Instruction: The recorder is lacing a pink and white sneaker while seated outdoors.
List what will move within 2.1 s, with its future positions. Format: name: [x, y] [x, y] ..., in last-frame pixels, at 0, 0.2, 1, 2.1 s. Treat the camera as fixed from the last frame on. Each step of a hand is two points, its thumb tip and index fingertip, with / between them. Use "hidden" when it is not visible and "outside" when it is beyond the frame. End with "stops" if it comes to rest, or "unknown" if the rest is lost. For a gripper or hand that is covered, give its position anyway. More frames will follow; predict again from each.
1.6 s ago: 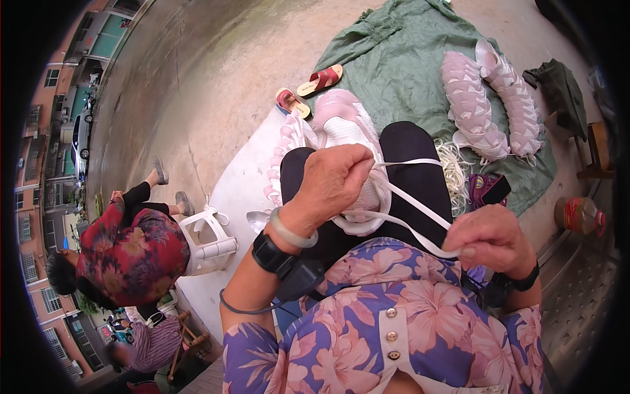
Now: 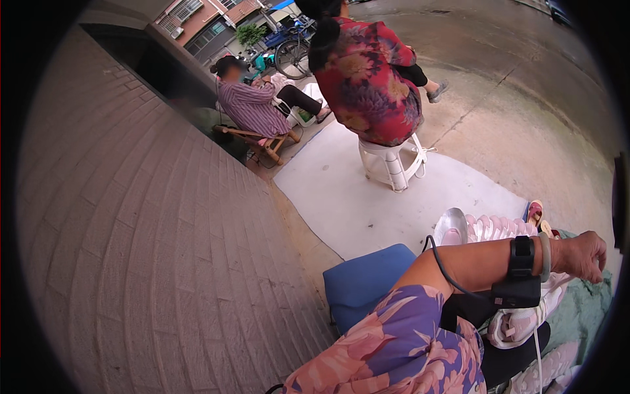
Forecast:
white shoelace: [537, 330] [532, 323] [532, 308] [527, 322]
left hand: [593, 282]/[593, 275] [593, 203]/[589, 204] [538, 258]/[545, 254] [509, 318]/[511, 314]

